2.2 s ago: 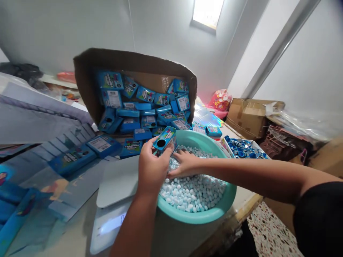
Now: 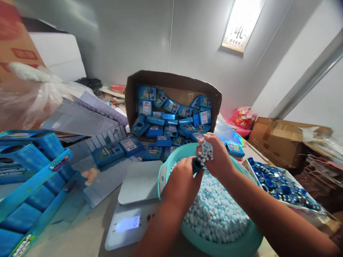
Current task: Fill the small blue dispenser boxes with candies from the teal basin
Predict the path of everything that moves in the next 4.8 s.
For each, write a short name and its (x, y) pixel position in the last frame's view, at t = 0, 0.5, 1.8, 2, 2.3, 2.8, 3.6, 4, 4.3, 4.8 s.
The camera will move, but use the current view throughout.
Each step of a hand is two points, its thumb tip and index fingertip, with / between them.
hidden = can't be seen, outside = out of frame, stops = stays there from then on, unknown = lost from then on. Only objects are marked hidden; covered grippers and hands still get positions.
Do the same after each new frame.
handful of blue and white candies: (205, 151) (205, 154) (208, 155) (208, 153) (209, 151) (210, 150) (211, 151) (210, 153) (212, 155) (212, 159)
left hand: (201, 169)/(200, 162) (202, 167)/(201, 161) (203, 168)/(199, 157) (203, 167)/(200, 156) (203, 169)/(198, 157) (204, 169)/(199, 157) (204, 168)/(198, 158) (204, 167)/(199, 159) (203, 166)/(198, 159) (202, 165)/(193, 154)
right hand: (204, 136)/(207, 138) (205, 137)/(208, 140) (209, 139)/(209, 141) (209, 138)/(209, 142) (210, 138)/(209, 141) (211, 138)/(210, 141) (212, 137)/(211, 146) (210, 139)/(210, 140) (217, 133)/(205, 145) (221, 137)/(198, 131)

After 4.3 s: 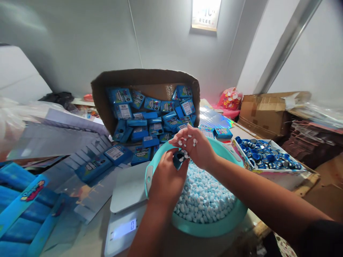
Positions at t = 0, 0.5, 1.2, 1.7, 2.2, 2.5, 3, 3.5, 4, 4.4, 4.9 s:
left hand: (186, 157)/(181, 151) (185, 156)/(176, 148) (183, 155)/(175, 147) (182, 156)/(175, 148) (181, 155)/(173, 152) (180, 156)/(176, 156) (181, 155)/(171, 149) (181, 155)/(173, 150) (181, 155)/(172, 149) stops
right hand: (187, 123)/(179, 136) (188, 126)/(170, 124) (178, 143)/(157, 133) (175, 152)/(157, 134) (181, 135)/(181, 140) (182, 142)/(186, 148) (182, 144)/(186, 149) (179, 146)/(186, 152) (176, 147)/(185, 154) (175, 137)/(175, 152) (188, 137)/(189, 144)

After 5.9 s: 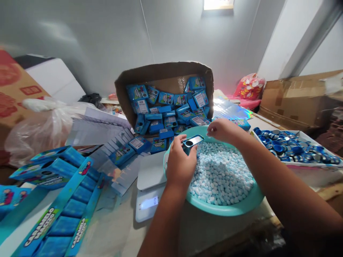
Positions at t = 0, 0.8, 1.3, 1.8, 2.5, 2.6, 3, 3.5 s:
right hand: (209, 135)/(208, 136) (185, 138)/(185, 135) (184, 134)/(185, 134) (189, 129)/(186, 131) (200, 128)/(196, 131) (199, 133)/(198, 135) (196, 138)/(195, 142) (191, 129)/(188, 132)

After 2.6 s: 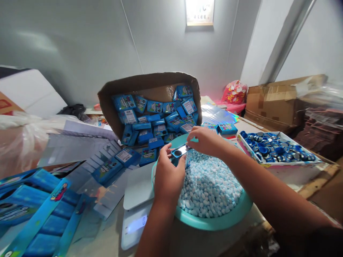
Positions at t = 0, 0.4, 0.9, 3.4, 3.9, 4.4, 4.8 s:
small blue dispenser box: (180, 153) (178, 155) (179, 154) (138, 168) (129, 176) stops
left hand: (183, 154)/(170, 144) (182, 154)/(171, 145) (183, 154)/(175, 145) (152, 183)/(136, 159) (138, 178)/(130, 173) (83, 175)/(88, 174) (95, 174)/(96, 174)
right hand: (188, 141)/(187, 144) (184, 147)/(184, 151) (178, 139)/(176, 142) (131, 185)/(129, 157) (163, 164)/(166, 162) unknown

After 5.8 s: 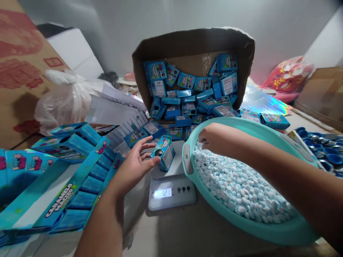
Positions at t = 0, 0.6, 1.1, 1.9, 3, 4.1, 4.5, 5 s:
left hand: (159, 155)/(154, 140) (161, 148)/(162, 146) (133, 140)/(150, 135) (133, 139)/(146, 137) (142, 145)/(148, 136) (150, 143)/(155, 143) (155, 144)/(147, 136) (155, 145)/(148, 137)
right hand: (205, 146)/(209, 149) (175, 143)/(173, 146) (166, 151)/(163, 150) (205, 158)/(199, 152) (189, 141)/(185, 142) (190, 143)/(190, 144) (205, 165)/(203, 158) (210, 158)/(208, 158)

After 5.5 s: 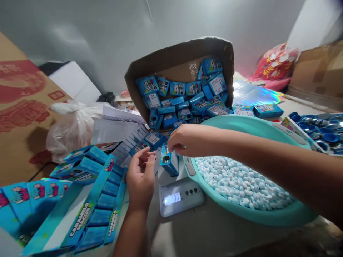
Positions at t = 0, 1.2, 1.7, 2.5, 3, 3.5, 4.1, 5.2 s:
left hand: (153, 154)/(150, 149) (151, 153)/(153, 151) (150, 153)/(150, 151) (148, 153)/(150, 151) (139, 167)/(139, 164) (139, 194)/(140, 188) (163, 160)/(164, 158) (150, 157)/(157, 151)
right hand: (179, 149)/(174, 155) (205, 160)/(202, 156) unknown

